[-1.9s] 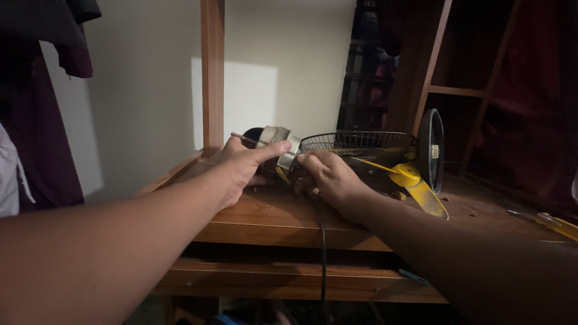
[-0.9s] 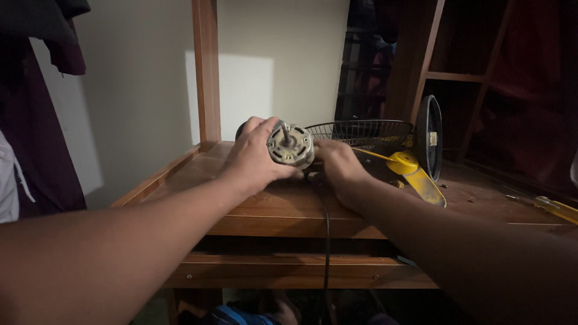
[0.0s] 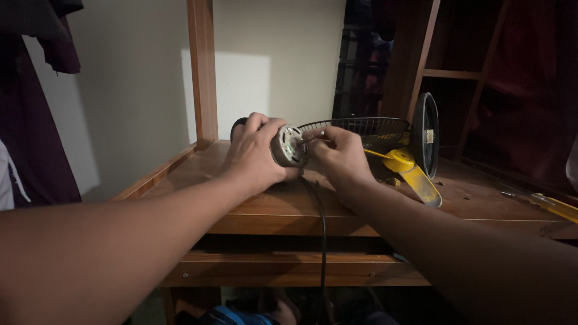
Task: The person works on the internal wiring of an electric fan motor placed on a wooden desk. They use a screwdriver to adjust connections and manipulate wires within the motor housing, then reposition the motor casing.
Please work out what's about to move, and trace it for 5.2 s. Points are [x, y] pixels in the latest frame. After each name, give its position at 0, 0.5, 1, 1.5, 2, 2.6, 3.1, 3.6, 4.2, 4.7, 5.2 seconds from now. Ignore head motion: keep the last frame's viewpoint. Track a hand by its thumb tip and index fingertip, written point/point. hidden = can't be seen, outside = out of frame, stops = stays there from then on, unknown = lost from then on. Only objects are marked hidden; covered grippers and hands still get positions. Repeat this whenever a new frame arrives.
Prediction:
silver fan motor: [287, 146] [280, 137] [269, 137] [254, 133] [268, 140] [260, 145] [251, 150] [254, 154] stops
black power cord with pink plug: [324, 240] [324, 240] [324, 240] [324, 240] [324, 240] [324, 240] [323, 239] [328, 225] [311, 198] [312, 182] [298, 181]
left hand: [295, 178]/[282, 125] [277, 126]/[260, 142] [273, 123]/[272, 145] [237, 105]/[246, 124] [249, 112]/[269, 126] [281, 137]/[241, 131] [275, 145]/[234, 133] [322, 185]/[298, 180] [280, 109]/[283, 119] [314, 172]/[306, 185] [309, 135]/[311, 141]
right hand: [312, 143]/[304, 139] [274, 169]/[295, 143] [271, 166]/[292, 128] [286, 148]/[290, 141] [270, 160]/[293, 131] [267, 165]/[281, 135] [311, 163]/[316, 166] [323, 136]/[308, 133] [299, 156]/[306, 171] [338, 128]/[334, 135] [324, 120]/[315, 154]

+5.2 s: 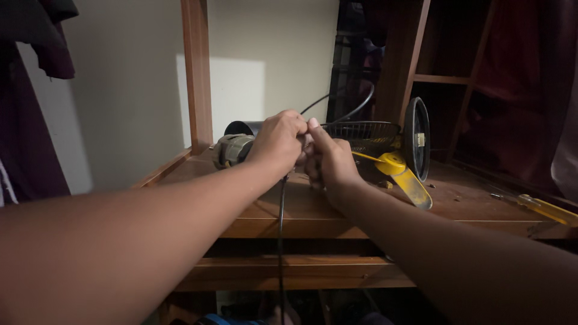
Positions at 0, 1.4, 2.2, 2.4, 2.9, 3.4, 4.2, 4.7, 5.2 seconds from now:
black power cord with pink plug: [284, 183] [304, 153] [311, 160] [290, 177] [465, 53] [458, 73] [354, 126] [374, 185] [450, 141]
left hand: [300, 138]/[303, 143] [303, 167]/[308, 157] [309, 171]/[309, 170] [305, 154]/[304, 161] [303, 131]/[303, 135] [325, 173]/[326, 181] [288, 134]/[286, 135] [278, 116]/[287, 113] [291, 163]/[287, 162]
right hand: [315, 122]/[306, 156] [334, 125]/[326, 136] [362, 128]/[349, 133] [346, 120]/[334, 133] [314, 139]/[312, 154] [328, 133]/[334, 135] [307, 151]/[307, 152] [321, 165]/[317, 164] [293, 142]/[296, 161]

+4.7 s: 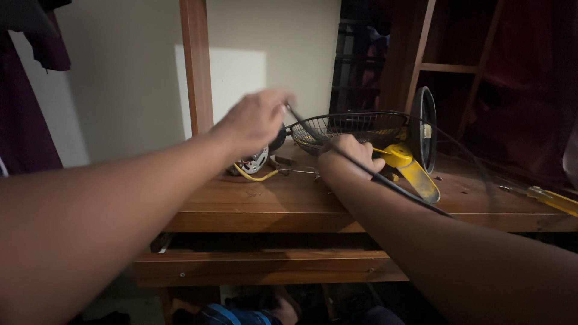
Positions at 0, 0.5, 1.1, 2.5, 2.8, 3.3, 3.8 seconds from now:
black plastic motor casing: [276, 136] [276, 136] [269, 130] [277, 115] stops
black power cord with pink plug: [379, 179] [460, 132] stops
left hand: [281, 107]/[290, 105] [294, 156]/[290, 155] [244, 112]/[240, 116] [253, 103]/[250, 88] [256, 126]/[254, 117] [271, 129]/[264, 127] [278, 132]/[276, 134]
right hand: [325, 158]/[320, 157] [296, 134]/[299, 154] [288, 150]/[285, 143] [287, 152]/[285, 136] [286, 151]/[285, 132] [282, 141]/[281, 142] [281, 145]/[286, 141]

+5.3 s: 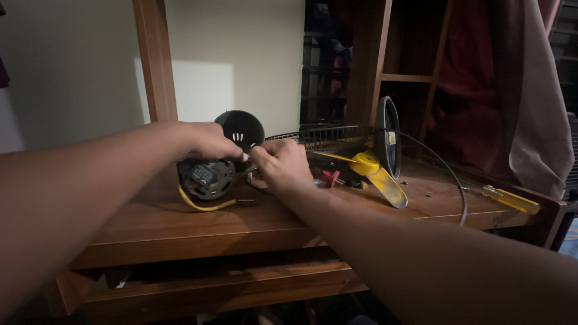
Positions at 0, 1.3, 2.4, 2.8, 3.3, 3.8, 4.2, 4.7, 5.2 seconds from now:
black power cord with pink plug: [420, 143] [420, 143] [406, 139] stops
left hand: [243, 160]/[218, 156] [232, 193]/[239, 190] [229, 139]/[225, 140] [246, 162]/[235, 165] [242, 152]/[235, 164] [245, 157]/[243, 167] [245, 152]/[242, 164] [249, 155]/[238, 164] [250, 153]/[238, 165]
right hand: [258, 152]/[261, 170] [265, 175]/[253, 165] [243, 162]/[244, 168] [246, 156]/[244, 161] [253, 152]/[243, 156] [258, 154]/[252, 155] [261, 151]/[261, 158] [254, 154]/[252, 154] [254, 149]/[252, 159]

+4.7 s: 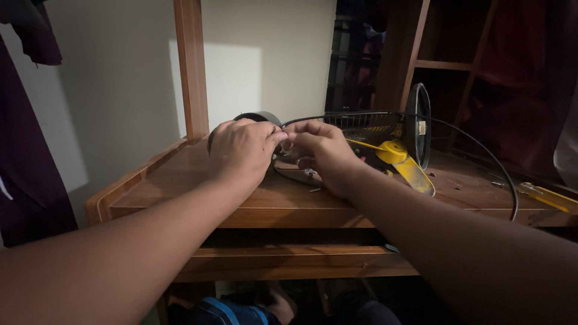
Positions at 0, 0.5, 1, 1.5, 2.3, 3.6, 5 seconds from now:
left hand: [285, 135]/[273, 144] [287, 134]/[273, 144] [284, 136]/[279, 143] [280, 136]/[274, 145] [278, 139]/[283, 148] [271, 137]/[279, 146] [268, 148]/[277, 151]
right hand: [290, 135]/[288, 135] [291, 130]/[287, 140] [289, 132]/[290, 133] [289, 133]/[287, 135] [296, 139]/[307, 148] [303, 135]/[296, 133] [293, 139]/[293, 149]

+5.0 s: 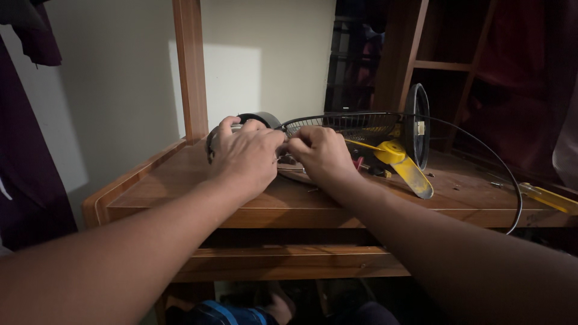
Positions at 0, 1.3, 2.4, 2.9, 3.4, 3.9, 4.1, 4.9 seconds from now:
left hand: [268, 150]/[277, 154] [277, 144]/[282, 150] [279, 146]/[281, 142] [281, 140]/[275, 139] [280, 143]/[283, 141] [282, 145]/[285, 143] [281, 146]/[284, 144] [285, 151]/[285, 154]
right hand: [293, 141]/[293, 151] [301, 140]/[299, 154] [286, 140]/[286, 139] [285, 141]/[284, 138] [288, 140]/[287, 137] [292, 141]/[287, 135] [291, 142]/[288, 140] [294, 139]/[296, 159]

